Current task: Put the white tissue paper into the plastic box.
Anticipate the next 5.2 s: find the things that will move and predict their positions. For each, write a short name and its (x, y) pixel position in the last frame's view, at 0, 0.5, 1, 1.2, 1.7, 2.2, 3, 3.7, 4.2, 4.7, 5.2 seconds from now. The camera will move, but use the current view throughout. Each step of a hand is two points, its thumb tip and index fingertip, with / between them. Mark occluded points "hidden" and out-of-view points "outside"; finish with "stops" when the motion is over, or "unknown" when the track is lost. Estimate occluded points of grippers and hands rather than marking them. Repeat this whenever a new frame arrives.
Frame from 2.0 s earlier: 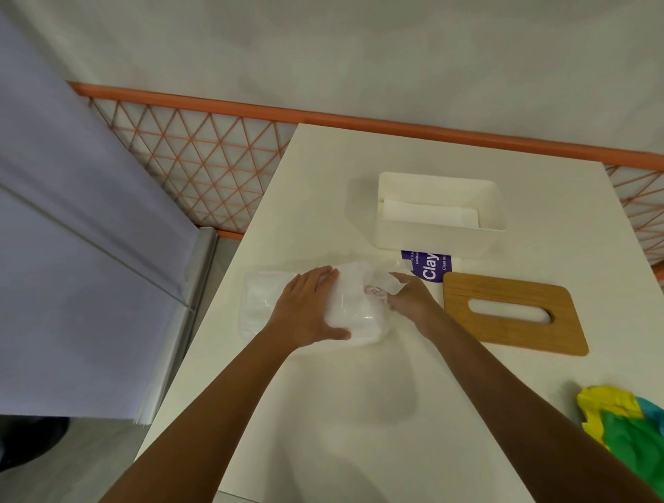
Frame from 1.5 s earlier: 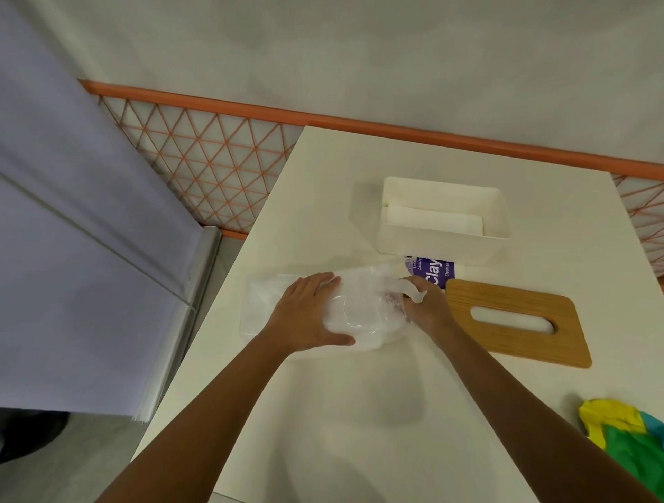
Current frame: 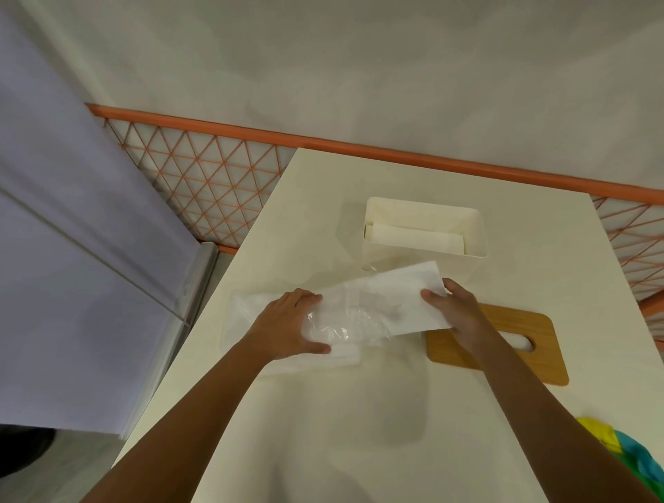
stack of white tissues: (384, 304) (461, 267) (468, 237) (456, 231) (432, 217) (427, 230) (416, 233) (416, 233) (416, 233) (416, 233) hidden
stack of white tissues: hidden hidden hidden hidden hidden hidden hidden (351, 307) (399, 299) (482, 249) (440, 233)
left hand: (333, 348)/(323, 292) (383, 259)/(361, 243) (421, 229)/(402, 225) (400, 227)/(392, 212) (386, 206)/(381, 184) (381, 226)/(381, 205) (372, 249)/(365, 228) (343, 316)/(323, 275) (348, 289)/(334, 265) (413, 246)/(394, 233) (392, 217)/(391, 208)
right hand: (421, 291)/(422, 280) (505, 245)/(505, 235) (509, 233)/(508, 222) (495, 231)/(494, 218) (472, 227)/(473, 216) (460, 242)/(466, 229) (407, 300)/(405, 302) (369, 300)/(369, 297) (440, 286)/(444, 278) (541, 234)/(541, 224) (489, 232)/(486, 227)

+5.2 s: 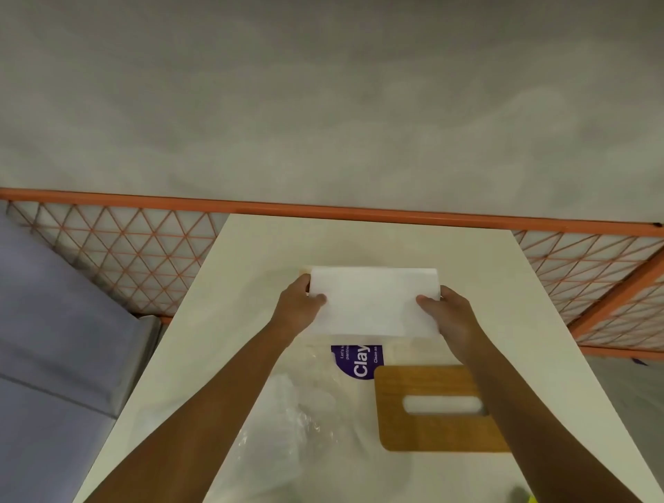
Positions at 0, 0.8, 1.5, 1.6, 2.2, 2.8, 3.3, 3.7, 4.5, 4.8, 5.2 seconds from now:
stack of white tissues: (373, 301) (362, 301) (353, 306) (353, 306) (353, 306) (353, 306) (353, 306) (353, 306) hidden hidden hidden
stack of white tissues: hidden hidden hidden hidden hidden (271, 419) (283, 413) (330, 395) (386, 322) (371, 287) (360, 294)
left hand: (320, 293)/(320, 281) (326, 296)/(313, 271) (272, 356)/(266, 333) (265, 377)/(256, 349) (270, 471)/(248, 379) (266, 466)/(244, 378) (266, 467)/(246, 380) (269, 474)/(247, 379) (325, 318)/(324, 297) (317, 283)/(316, 271) (317, 294)/(310, 263)
right hand: (419, 297)/(418, 290) (405, 295)/(407, 280) (343, 400)/(329, 389) (334, 404)/(321, 393) (282, 419)/(294, 394) (316, 389)/(310, 380) (317, 398)/(316, 378) (375, 378)/(378, 364) (431, 310)/(428, 296) (414, 288)/(415, 271) (401, 294)/(403, 275)

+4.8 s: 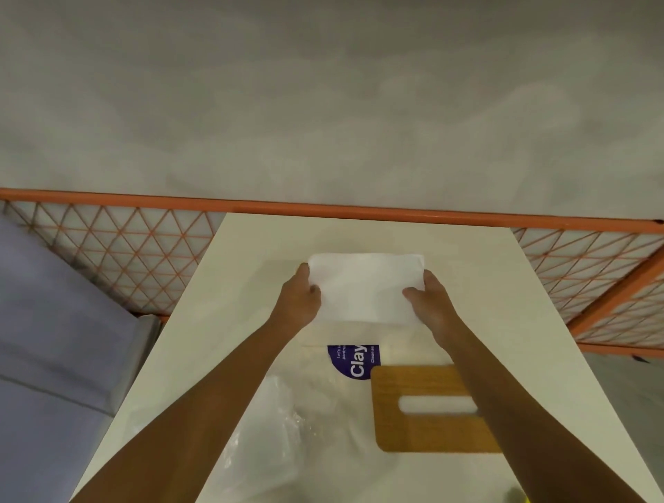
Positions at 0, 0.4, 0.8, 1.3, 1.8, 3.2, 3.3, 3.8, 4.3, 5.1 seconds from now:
stack of white tissues: (366, 287) (356, 293) (358, 299) (342, 314) (342, 314) (342, 314) (342, 314) (342, 314) (342, 314) hidden
stack of white tissues: hidden hidden hidden hidden hidden (277, 412) (281, 413) (300, 400) (372, 362) (372, 293)
left hand: (312, 283)/(311, 271) (312, 294)/(306, 263) (313, 297)/(303, 268) (291, 329)/(288, 304) (255, 483)/(229, 381) (250, 476)/(228, 386) (251, 477)/(230, 387) (250, 481)/(228, 390) (281, 402)/(252, 353) (314, 296)/(313, 277)
right hand: (410, 287)/(411, 270) (397, 294)/(400, 274) (406, 298)/(407, 281) (359, 374)/(353, 367) (294, 413)/(297, 402) (310, 387)/(304, 385) (314, 393)/(310, 391) (329, 378)/(330, 368) (408, 329)/(407, 317) (413, 293)/(413, 282)

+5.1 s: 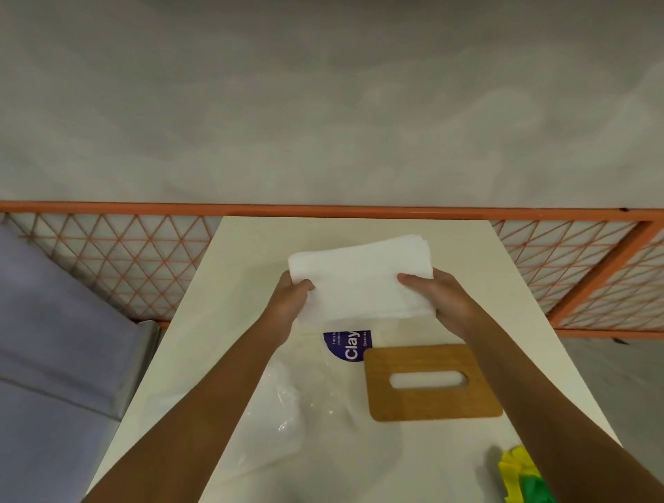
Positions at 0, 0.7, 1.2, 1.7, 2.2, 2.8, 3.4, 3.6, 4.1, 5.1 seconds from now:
stack of white tissues: (361, 280) (350, 286) (351, 290) (345, 290) stops
stack of white tissues: hidden hidden hidden hidden hidden hidden (264, 406) (273, 403) (271, 404) (310, 387)
left hand: (309, 285)/(308, 268) (307, 271)/(300, 261) (304, 278)/(297, 264) (292, 324)/(280, 306) (264, 432)/(238, 359) (265, 454)/(240, 372) (259, 445)/(235, 368) (260, 447)/(235, 371) (264, 450)/(236, 370) (259, 447)/(239, 377)
right hand: (397, 276)/(396, 268) (385, 278)/(394, 267) (401, 285)/(400, 277) (369, 325)/(365, 316) (312, 391)/(315, 392) (282, 394)/(299, 373) (296, 380)/(291, 383) (321, 387)/(313, 386) (294, 377)/(281, 373) (338, 375)/(340, 366)

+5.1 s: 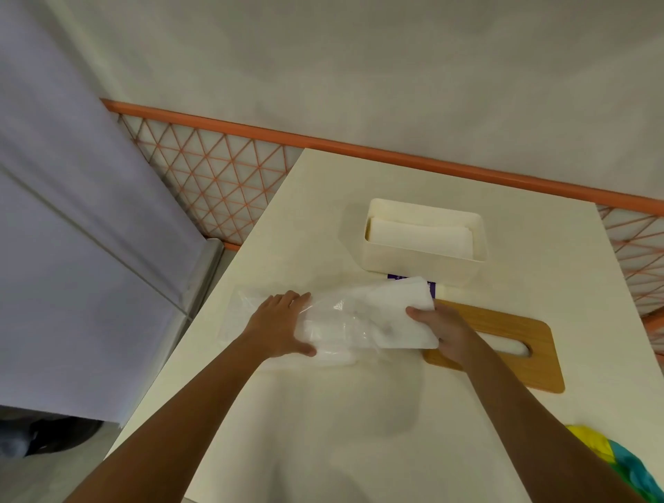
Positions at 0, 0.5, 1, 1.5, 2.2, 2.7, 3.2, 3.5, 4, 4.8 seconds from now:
stack of white tissues: (371, 316) (464, 294) (465, 260) (432, 211) (426, 233) (420, 234) stops
left hand: (320, 350)/(310, 290) (379, 279)/(352, 253) (412, 246)/(409, 237) (386, 202)/(379, 196) (376, 220)/(375, 209) (378, 235)/(367, 220) (340, 293)/(325, 266) (327, 360)/(313, 287) stops
right hand: (402, 311)/(404, 304) (506, 290)/(509, 282) (510, 262)/(510, 251) (474, 214)/(473, 204) (465, 244)/(481, 227) (452, 259)/(450, 252) (395, 319)/(381, 307) (364, 314)/(371, 312) (348, 315)/(354, 313) (359, 313)/(366, 305)

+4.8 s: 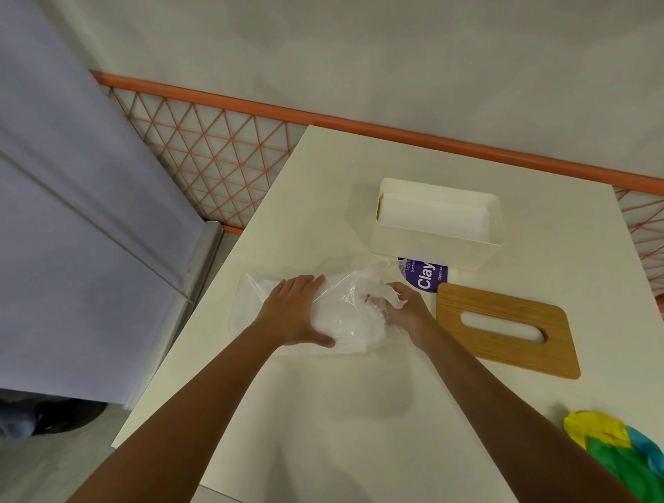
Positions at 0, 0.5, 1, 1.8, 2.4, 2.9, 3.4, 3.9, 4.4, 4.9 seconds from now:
stack of white tissues: (337, 313) (348, 309) (351, 304) (388, 296) (500, 253) (475, 241) (457, 183) (436, 216) (443, 215) (437, 213)
left hand: (338, 340)/(323, 271) (336, 339)/(325, 271) (336, 337)/(324, 272) (336, 350)/(322, 278) (415, 240)/(390, 218) (420, 228)/(419, 210) (413, 170)/(397, 141) (402, 190)/(398, 178) (405, 198)/(401, 173) (357, 248)/(351, 235)
right hand: (370, 297)/(377, 289) (398, 304)/(393, 293) (367, 295)/(368, 290) (417, 290)/(419, 278) (552, 246)/(552, 233) (515, 244)/(509, 236) (489, 193)/(496, 181) (480, 219)/(490, 204) (489, 230)/(491, 220) (409, 300)/(400, 291)

